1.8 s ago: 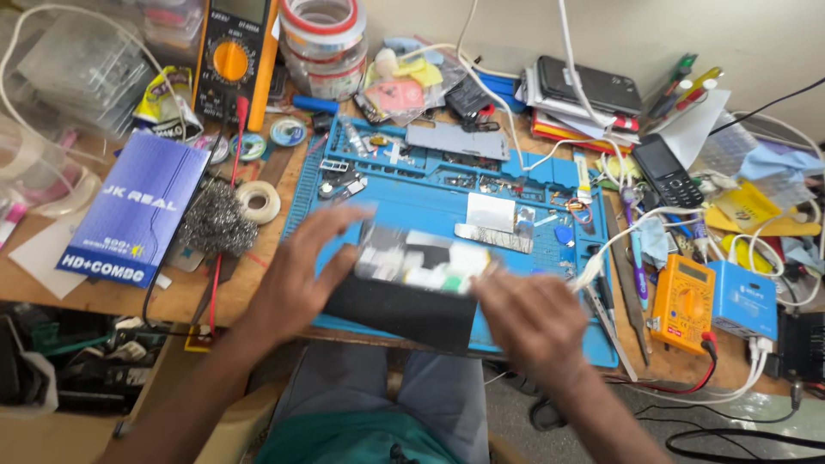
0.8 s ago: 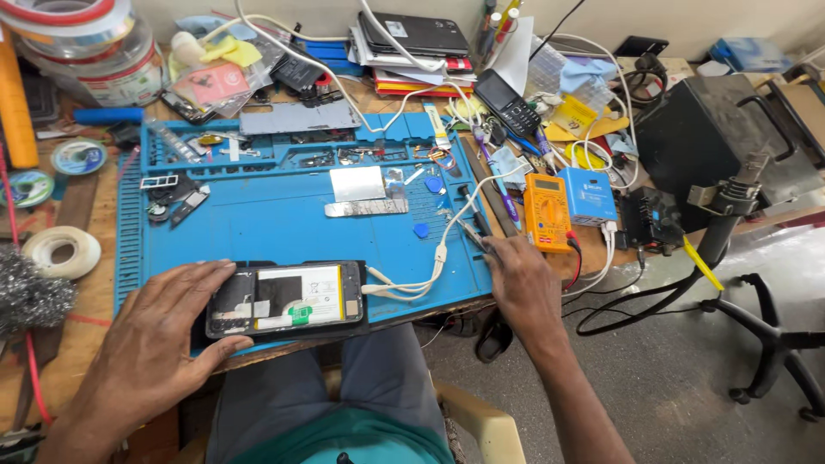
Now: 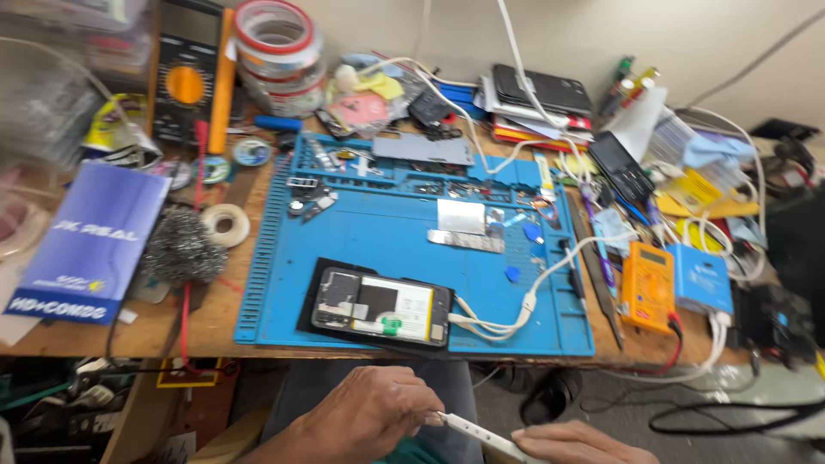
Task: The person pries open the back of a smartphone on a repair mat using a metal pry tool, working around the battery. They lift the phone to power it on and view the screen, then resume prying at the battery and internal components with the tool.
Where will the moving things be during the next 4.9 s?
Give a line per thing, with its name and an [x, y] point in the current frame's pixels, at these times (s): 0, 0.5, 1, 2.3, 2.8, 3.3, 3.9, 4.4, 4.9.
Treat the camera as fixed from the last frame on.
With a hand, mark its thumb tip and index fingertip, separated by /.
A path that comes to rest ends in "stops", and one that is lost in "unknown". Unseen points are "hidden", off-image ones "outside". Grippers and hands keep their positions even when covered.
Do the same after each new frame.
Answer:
metal tweezers: [487, 438] [486, 354] [396, 342] [397, 341] [393, 342] [387, 346] [386, 352] [385, 347] [386, 343]
left hand: [432, 423]/[432, 416] [300, 329]/[304, 304] [286, 344]/[289, 263] [290, 337]/[295, 267] stops
right hand: outside/[529, 442] [469, 353]/[465, 345] [354, 339]/[349, 328] [355, 338]/[352, 328] [350, 339]/[346, 328] [345, 339]/[341, 328] stops

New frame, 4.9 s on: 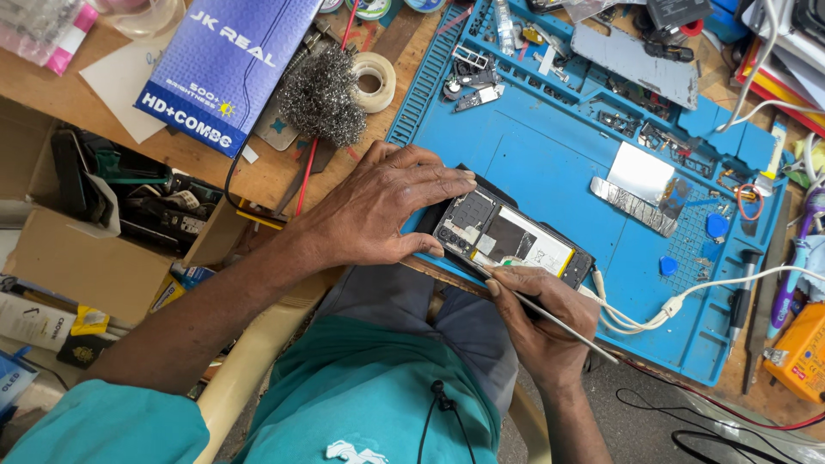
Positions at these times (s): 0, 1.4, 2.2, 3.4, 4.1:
smartphone with exposed battery: [511, 240] [513, 248] [516, 256] [521, 264] [529, 269]
metal tweezers: [545, 313] [540, 313] [543, 301] [556, 291] [580, 309]
left hand: [430, 255]/[472, 180] [435, 265]/[476, 187] [433, 267]/[478, 196] [437, 277]/[475, 233] [427, 250]/[417, 241]
right hand: [492, 284]/[497, 272] [494, 292]/[497, 279] [493, 290]/[497, 275] [509, 291]/[511, 275] [553, 316]/[552, 303]

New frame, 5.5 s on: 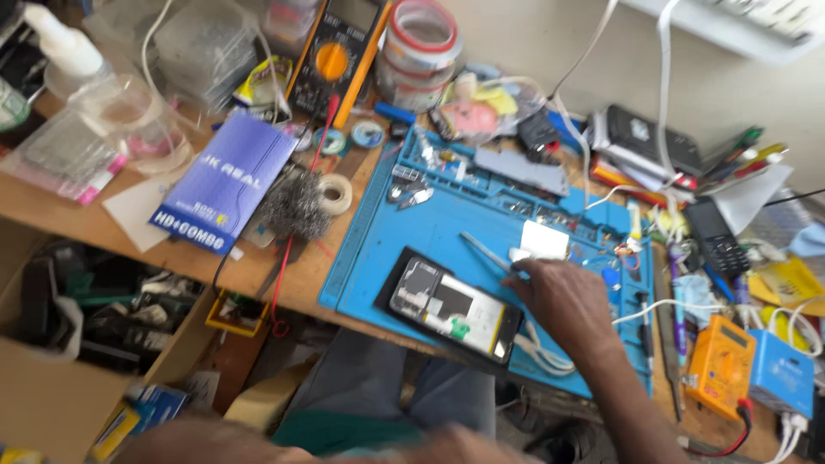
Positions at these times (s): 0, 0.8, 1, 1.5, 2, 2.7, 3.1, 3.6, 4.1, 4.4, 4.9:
black and silver precision screwdriver: [646, 335] [646, 335] [661, 326] [732, 317] [608, 212] [546, 189] [496, 169] [486, 169] [483, 257] [470, 259] [462, 260]
left hand: outside/[496, 450] [424, 322]/[440, 247] [426, 317]/[443, 246] [427, 286]/[422, 236] [419, 260]/[410, 224] [421, 229]/[418, 194] [427, 186]/[436, 160] [415, 182]/[427, 150] [387, 294]/[389, 240] [384, 314]/[382, 266] [375, 321]/[374, 276]
right hand: [507, 285]/[521, 276] [690, 338]/[695, 334] [672, 347]/[682, 320] [714, 301]/[742, 288] [591, 186]/[607, 175] [527, 169]/[539, 152] [484, 155]/[492, 141] [469, 155]/[478, 140] [448, 250]/[492, 205] [436, 266]/[483, 223] [427, 272]/[471, 229]

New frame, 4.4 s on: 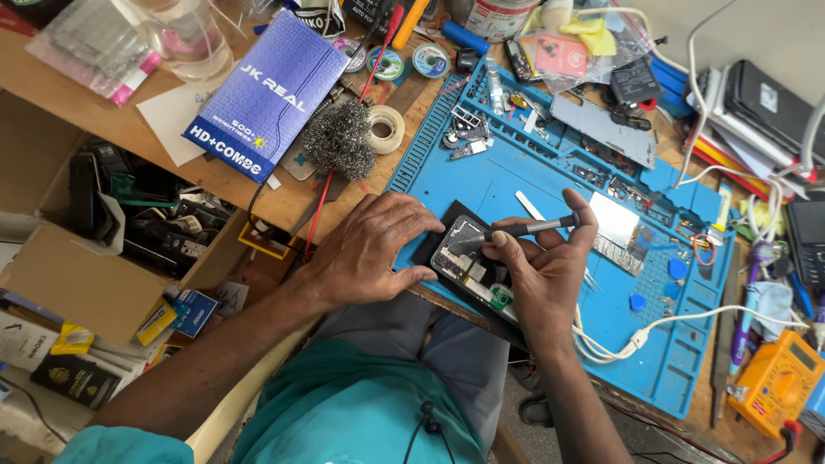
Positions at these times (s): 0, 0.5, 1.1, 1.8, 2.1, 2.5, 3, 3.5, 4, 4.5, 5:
smartphone with exposed battery: [487, 272] [483, 274] [483, 273] [474, 268] [473, 267] [470, 267] [470, 268] [479, 276] [519, 286] [558, 313] [558, 313]
black and silver precision screwdriver: [528, 228] [515, 233] [513, 239] [465, 245] [461, 230] [475, 234] [466, 232] [484, 234] [692, 297] [676, 344] [694, 365]
left hand: [431, 281]/[437, 227] [420, 287]/[426, 238] [423, 286]/[437, 226] [423, 284]/[450, 206] [426, 285]/[448, 209] [426, 285]/[453, 204] [428, 281]/[455, 208] [433, 289]/[461, 213] [453, 286]/[466, 265] [487, 307]/[498, 290] [592, 302]/[599, 302]
right hand: [499, 236]/[565, 194] [488, 242]/[550, 199] [484, 249]/[550, 206] [444, 253]/[465, 209] [437, 244]/[445, 200] [444, 238]/[464, 195] [449, 242]/[465, 189] [472, 239]/[494, 199] [686, 314]/[714, 278] [680, 358]/[696, 332] [700, 386]/[717, 364]

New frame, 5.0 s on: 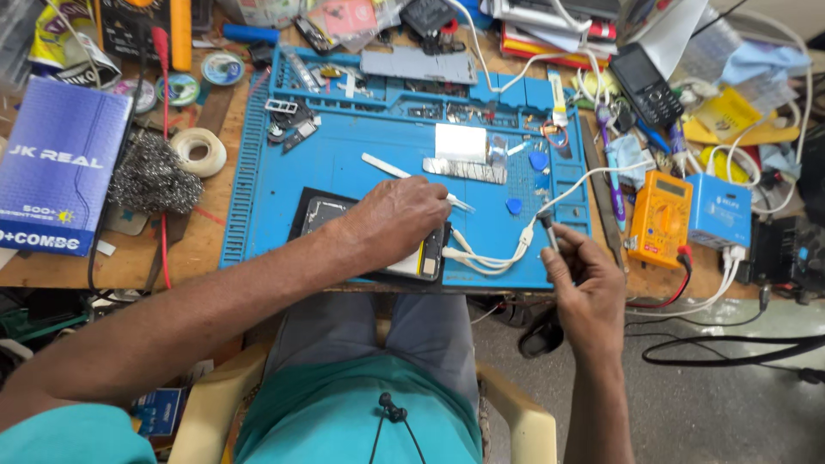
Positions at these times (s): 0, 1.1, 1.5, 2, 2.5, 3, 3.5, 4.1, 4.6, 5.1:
smartphone with exposed battery: [393, 255] [393, 255] [393, 255] [360, 230] [364, 236] [361, 235] [358, 229] [357, 236] [354, 241] [352, 241]
metal tweezers: [407, 178] [407, 178] [409, 181] [524, 301] [499, 338] [482, 336] [468, 345] [463, 337] [459, 330] [467, 317]
black and silver precision screwdriver: [552, 237] [486, 171] [453, 189] [490, 195] stops
left hand: [428, 222]/[434, 219] [422, 203]/[417, 198] [403, 285]/[413, 215] [406, 279]/[419, 242] [403, 283]/[423, 229] [403, 272]/[415, 228] [396, 267]/[413, 225] [395, 273]/[412, 230] [394, 280]/[409, 237] [393, 279]/[408, 236]
right hand: [544, 252]/[553, 227] [495, 182]/[493, 161] [454, 200]/[438, 182] [471, 285]/[475, 275] [453, 288]/[457, 272] [439, 283]/[442, 267] [431, 277]/[432, 264] [427, 274]/[428, 263] [425, 275]/[425, 263] [425, 267]/[428, 254]

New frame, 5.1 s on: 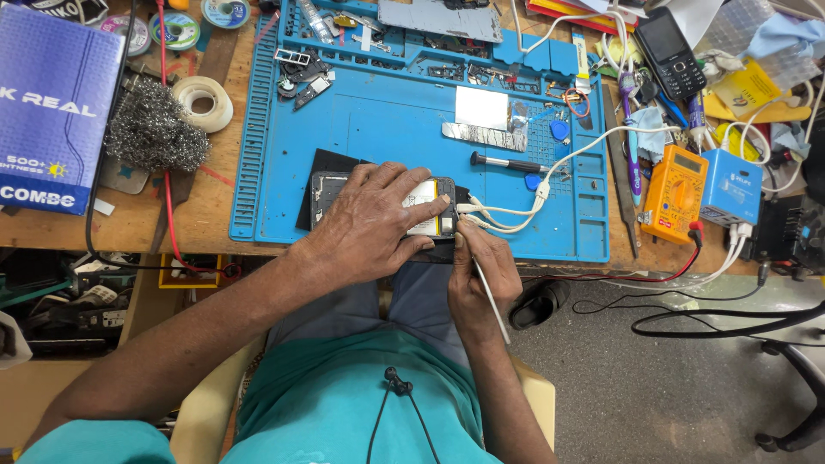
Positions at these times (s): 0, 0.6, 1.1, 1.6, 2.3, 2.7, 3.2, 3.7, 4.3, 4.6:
smartphone with exposed battery: [384, 205] [380, 205] [389, 204] [388, 205] [402, 207] [402, 207] [402, 207] [391, 202] stops
metal tweezers: [486, 287] [520, 282] [544, 280] [526, 282] [541, 285] [536, 322] [573, 322] [512, 277] [499, 268] [496, 270]
left hand: [425, 246]/[442, 201] [459, 218]/[455, 212] [458, 204]/[457, 202] [462, 190]/[453, 189] [442, 148]/[438, 157] [430, 280]/[430, 289] [390, 310]/[376, 309] [433, 248]/[442, 198] [427, 237]/[438, 197] [425, 239]/[436, 199]
right hand: [459, 234]/[464, 220] [475, 239]/[479, 222] [506, 244]/[500, 228] [482, 240]/[485, 223] [498, 246]/[498, 226] [489, 309]/[484, 288] [519, 287]/[517, 271] [468, 234]/[475, 217] [465, 221]/[469, 210] [464, 222]/[467, 209]

